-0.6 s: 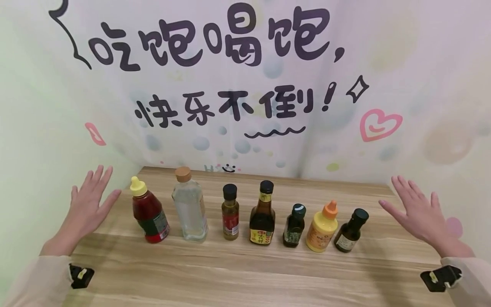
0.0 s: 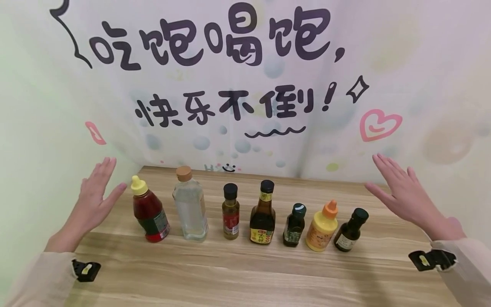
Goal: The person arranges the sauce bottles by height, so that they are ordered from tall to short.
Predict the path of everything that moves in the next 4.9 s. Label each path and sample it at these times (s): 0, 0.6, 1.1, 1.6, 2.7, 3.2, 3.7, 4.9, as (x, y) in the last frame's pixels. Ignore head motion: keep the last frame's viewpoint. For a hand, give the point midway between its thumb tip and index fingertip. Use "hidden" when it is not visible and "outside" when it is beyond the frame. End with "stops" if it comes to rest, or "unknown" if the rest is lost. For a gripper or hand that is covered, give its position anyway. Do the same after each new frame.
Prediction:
right hand: (367, 171) (330, 154) (287, 148) (249, 151) (193, 175) (185, 174) (182, 177) (182, 178)

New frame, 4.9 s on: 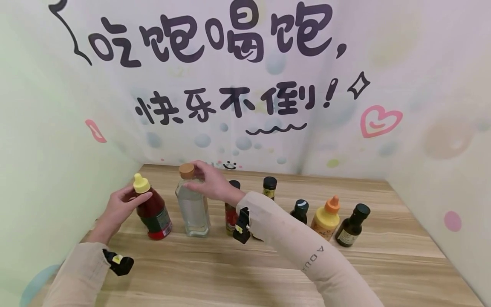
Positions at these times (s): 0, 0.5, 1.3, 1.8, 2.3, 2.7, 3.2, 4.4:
clear bottle with brown cap: (193, 204) (193, 204) (196, 191) (193, 178) (190, 168) (190, 169) (189, 171) (186, 171)
right hand: (184, 176) (183, 176) (186, 160) (184, 146) (181, 137) (182, 139) stops

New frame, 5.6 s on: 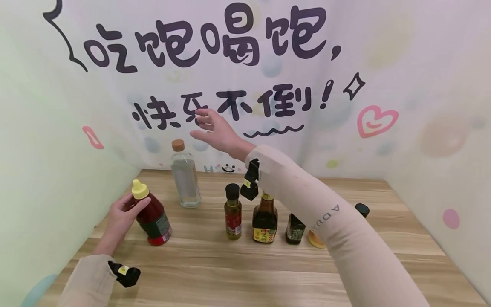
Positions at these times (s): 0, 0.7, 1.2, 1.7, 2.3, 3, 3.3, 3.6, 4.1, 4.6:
right hand: (193, 122) (241, 146) (264, 166) (264, 183) (264, 186) stops

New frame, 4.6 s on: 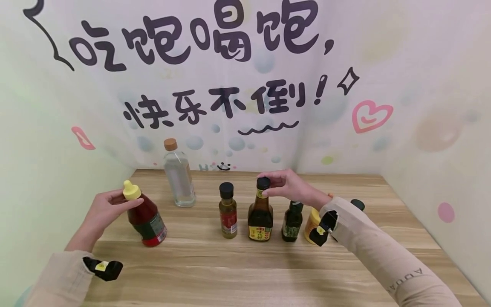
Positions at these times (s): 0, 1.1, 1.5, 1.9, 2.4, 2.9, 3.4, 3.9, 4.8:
red squeeze bottle with yellow cap: (146, 217) (165, 201) (181, 191) (196, 187) (202, 184) stops
left hand: (139, 195) (162, 176) (182, 168) (197, 166) (205, 164) (206, 162) (210, 162) (208, 164) (206, 163)

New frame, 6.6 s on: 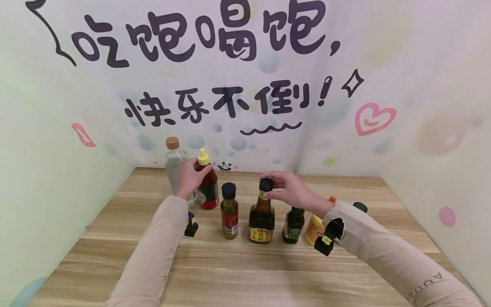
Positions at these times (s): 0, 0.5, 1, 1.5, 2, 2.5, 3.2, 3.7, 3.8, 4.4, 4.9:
dark sauce bottle with yellow label: (262, 215) (262, 215) (261, 215) (263, 208) (260, 193) (253, 179) (241, 172) (236, 173) (236, 174) (231, 178) (231, 179)
right hand: (260, 187) (260, 187) (261, 186) (261, 179) (258, 161) (251, 149) (238, 142) (234, 145) (232, 146) (227, 154) (226, 156)

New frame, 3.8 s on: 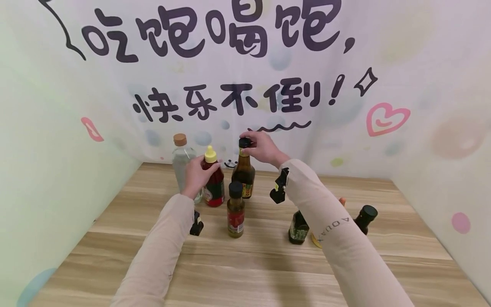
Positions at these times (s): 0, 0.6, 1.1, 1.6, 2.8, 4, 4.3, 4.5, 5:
left hand: (216, 162) (216, 161) (216, 162) (216, 162) (216, 162) (211, 162) (207, 164) (206, 165) (220, 172)
right hand: (240, 144) (234, 152) (233, 154) (233, 154) (233, 154) (248, 141) (257, 142) (266, 145) (299, 157)

